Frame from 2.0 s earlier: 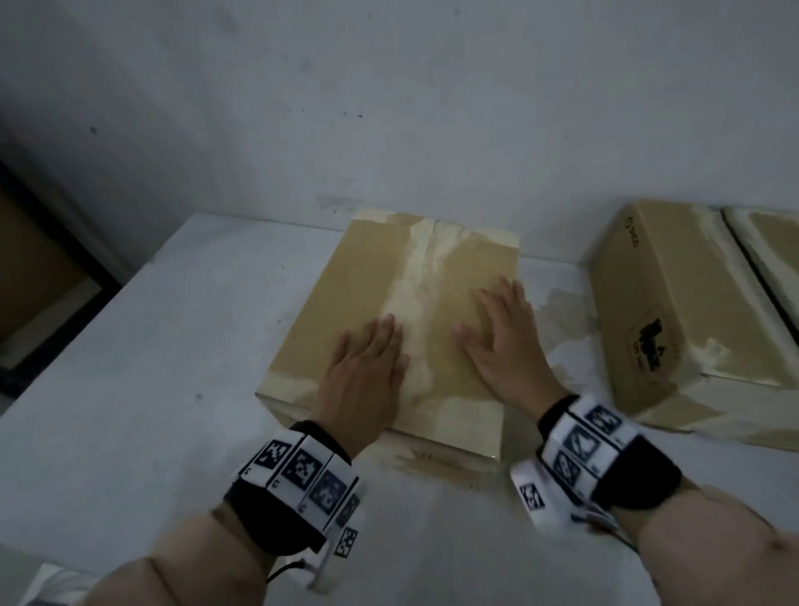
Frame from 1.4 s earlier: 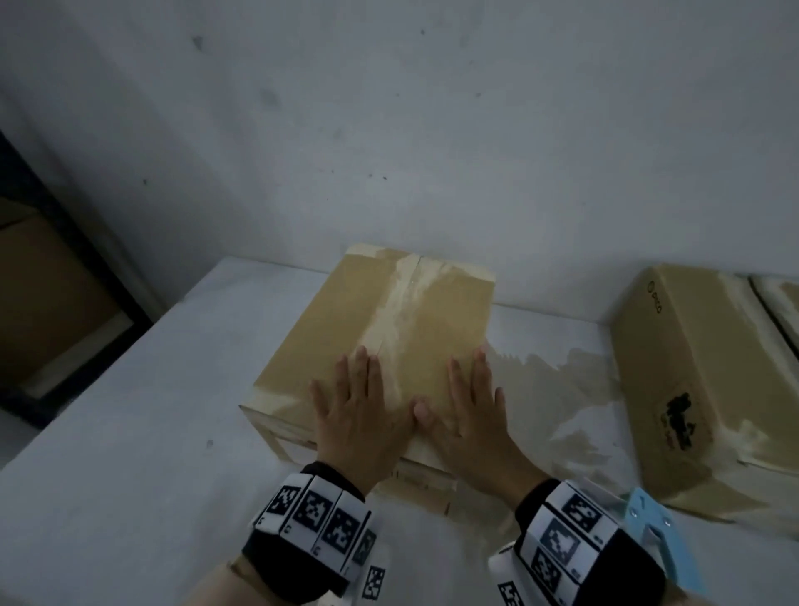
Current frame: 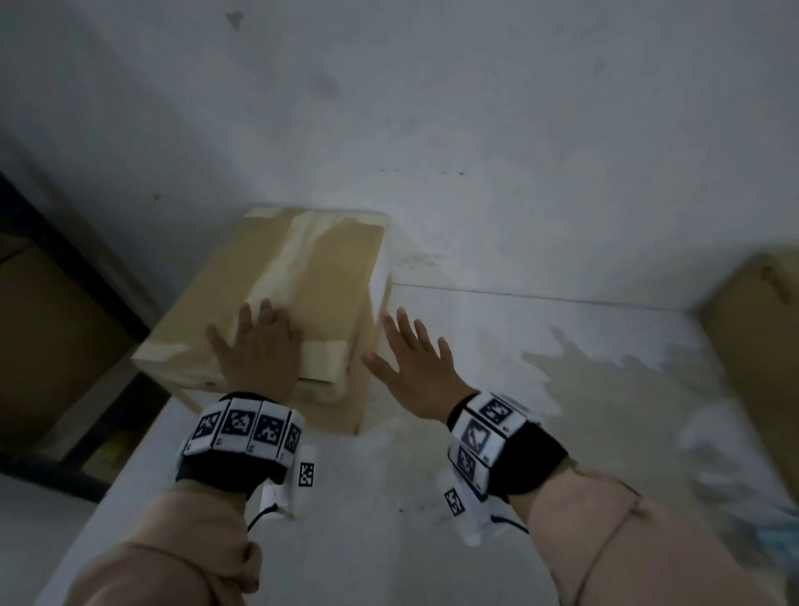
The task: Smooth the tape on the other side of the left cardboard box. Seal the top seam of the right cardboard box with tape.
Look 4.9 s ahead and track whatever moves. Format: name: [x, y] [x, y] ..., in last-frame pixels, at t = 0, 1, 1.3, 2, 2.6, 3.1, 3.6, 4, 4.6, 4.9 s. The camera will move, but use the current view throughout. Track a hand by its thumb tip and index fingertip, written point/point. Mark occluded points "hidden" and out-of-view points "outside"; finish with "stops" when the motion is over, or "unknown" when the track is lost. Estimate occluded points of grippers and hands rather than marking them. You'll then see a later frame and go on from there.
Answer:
cardboard box with white label: [281, 312] [342, 314] stops
cardboard box with dark gap between flaps: [759, 356] [759, 356] [759, 356] [774, 382] [744, 404] [765, 505] outside outside stops
blue tape dispenser with tape roll: [777, 547] [727, 572] [797, 567] outside outside outside outside outside outside outside
left hand: [291, 322]/[280, 306] [704, 466]/[672, 437] [715, 415]/[678, 390] outside outside/[792, 393] outside [742, 435]/[666, 357] outside/[791, 371] [776, 319]/outside [764, 351]/outside
right hand: [363, 355]/[382, 312] outside outside outside outside outside outside outside outside outside

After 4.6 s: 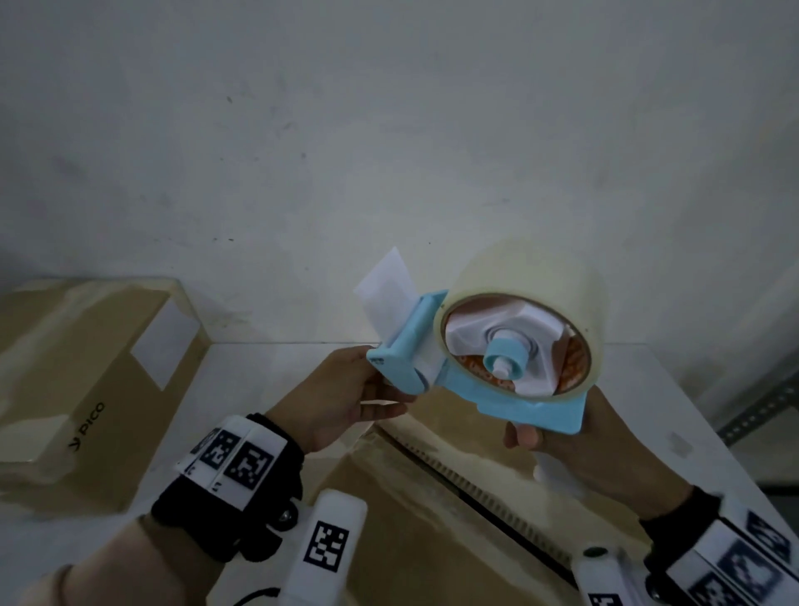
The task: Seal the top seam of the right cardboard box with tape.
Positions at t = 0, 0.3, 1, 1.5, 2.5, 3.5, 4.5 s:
cardboard box with dark gap between flaps: [456, 506] [456, 506] [456, 506] [456, 506] [456, 506] [466, 547] [420, 500]
blue tape dispenser with tape roll: [499, 352] [501, 360] [478, 393] [468, 425] [454, 430] [445, 423] [389, 367]
left hand: [391, 354]/[416, 366] [391, 381]/[404, 380] [352, 371]/[355, 377] [362, 395]/[356, 404] [370, 435]/[370, 438] [403, 477]/[405, 434] [340, 397]/[346, 367]
right hand: [511, 447]/[523, 401] [516, 450]/[525, 411] [504, 495]/[500, 423] [478, 499]/[513, 443] [465, 515]/[479, 449] [470, 524]/[487, 445] [403, 417]/[426, 373]

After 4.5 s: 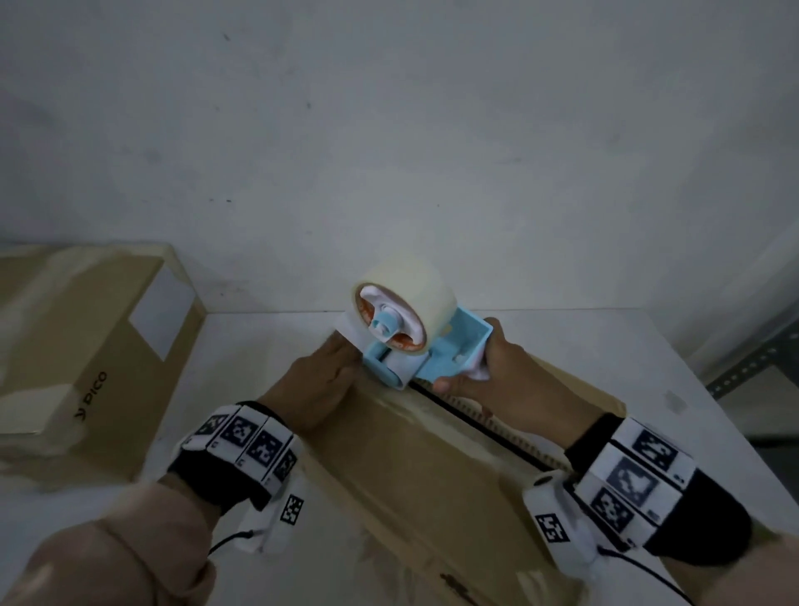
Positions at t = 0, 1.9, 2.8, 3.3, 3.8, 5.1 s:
cardboard box with dark gap between flaps: [449, 456] [428, 423] [425, 396] [415, 376] [420, 374] [430, 370]
blue tape dispenser with tape roll: [415, 327] [480, 350] [609, 403] [582, 391] [604, 418] [641, 446]
left hand: [359, 360]/[360, 332] [391, 351]/[388, 329] [513, 512]/[484, 400] [473, 469]/[451, 367] [489, 463]/[483, 365] [520, 394]/[471, 351]
right hand: [430, 377]/[454, 333] [483, 412]/[497, 374] [603, 476]/[613, 427] [575, 463]/[602, 419] [589, 494]/[619, 452] [619, 502]/[664, 447]

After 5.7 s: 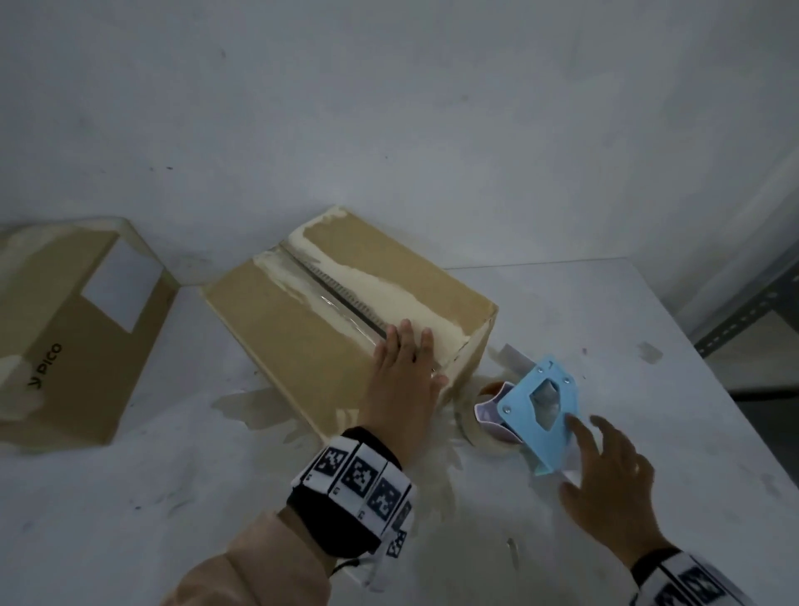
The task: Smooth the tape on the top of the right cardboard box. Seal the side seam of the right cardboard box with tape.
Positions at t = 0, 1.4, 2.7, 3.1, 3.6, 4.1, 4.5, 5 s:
cardboard box with dark gap between flaps: [350, 327] [359, 333] [360, 327] [367, 315] [362, 314] [364, 320] [368, 323] [366, 326]
blue tape dispenser with tape roll: [527, 412] [527, 412] [527, 412] [527, 412] [527, 412] [520, 428] [533, 428] [563, 423]
left hand: [443, 366]/[423, 318] [360, 354]/[359, 364] [417, 418]/[388, 380] [357, 418]/[376, 384] [356, 378]/[360, 369] [383, 366]/[381, 351] [382, 360]/[360, 326] [382, 362]/[360, 324]
right hand: [560, 484]/[565, 422] [354, 397]/[384, 354] [404, 411]/[404, 362] [426, 384]/[422, 365] [399, 379]/[400, 361] [497, 423]/[531, 383] [507, 456]/[552, 394] [566, 455]/[593, 398]

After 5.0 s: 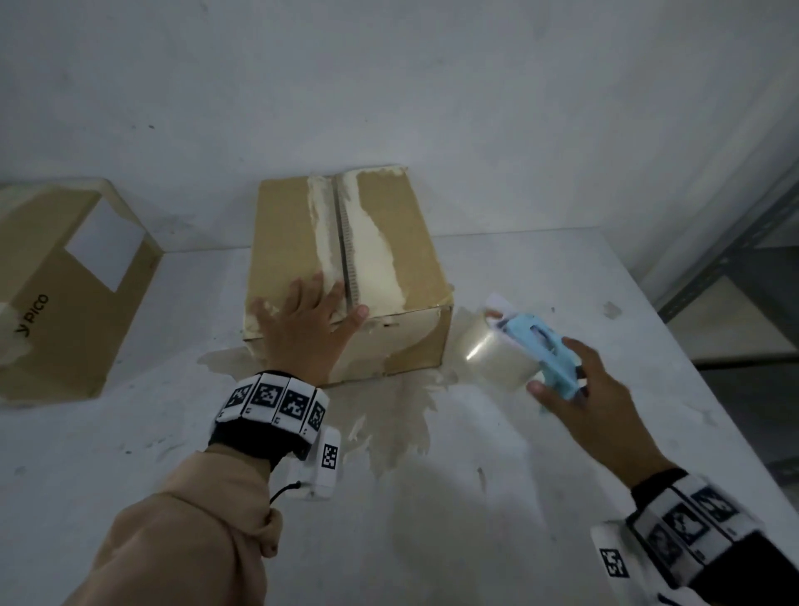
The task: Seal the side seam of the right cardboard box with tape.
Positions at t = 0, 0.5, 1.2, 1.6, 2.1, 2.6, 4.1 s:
cardboard box with dark gap between flaps: [347, 272] [347, 272] [345, 294] stops
blue tape dispenser with tape roll: [524, 354] [493, 217] [389, 169] [375, 195] [334, 249] [354, 263] [343, 307]
left hand: [362, 308]/[342, 276] [364, 316]/[346, 283] [306, 245]/[328, 275] [306, 263]/[317, 268] [277, 303]/[276, 296] [226, 325]/[237, 346] [252, 377]/[246, 399]
right hand: [527, 384]/[553, 336] [502, 281]/[546, 219] [429, 172]/[416, 170] [403, 223]/[412, 167] [362, 312]/[366, 183] [392, 327]/[378, 212] [379, 369]/[367, 258]

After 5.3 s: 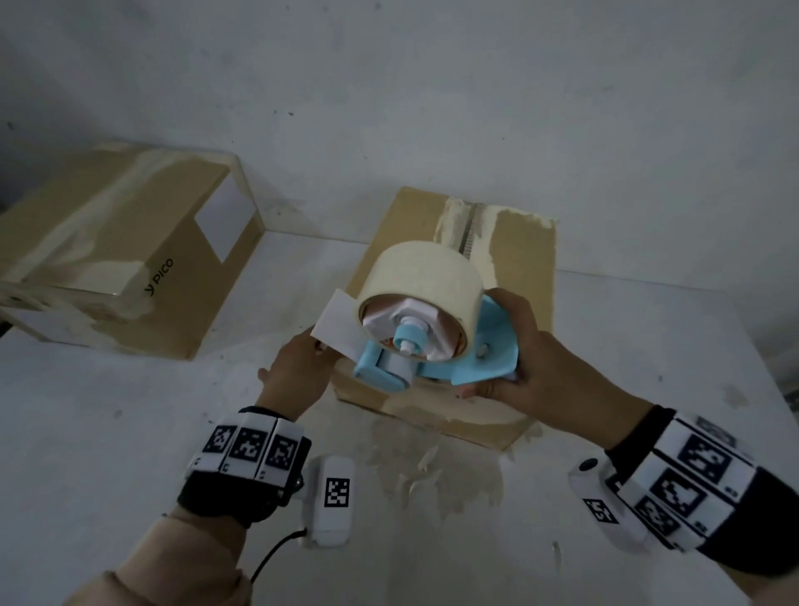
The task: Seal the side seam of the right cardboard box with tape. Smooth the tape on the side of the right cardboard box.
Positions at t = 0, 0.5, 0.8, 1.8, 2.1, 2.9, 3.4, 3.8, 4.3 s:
cardboard box with dark gap between flaps: [449, 312] [452, 315] [456, 313] [461, 305] [473, 304] [453, 317] [443, 317] [432, 316] [427, 309]
blue tape dispenser with tape roll: [427, 322] [567, 361] [564, 356] [661, 399] [632, 395] [579, 424] [601, 435] stops
left hand: [352, 333]/[336, 340] [361, 321]/[343, 322] [428, 351]/[404, 305] [458, 345]/[389, 291] [478, 362]/[391, 297] [451, 361]/[390, 319] [429, 375]/[392, 333] [413, 350]/[394, 339] [428, 377]/[415, 349]
right hand: [460, 391]/[468, 298] [617, 453]/[628, 331] [617, 446]/[626, 327] [695, 491]/[718, 380] [648, 479]/[692, 390] [602, 485]/[617, 434] [517, 410]/[550, 364] [516, 387]/[558, 341] [437, 377]/[463, 349]

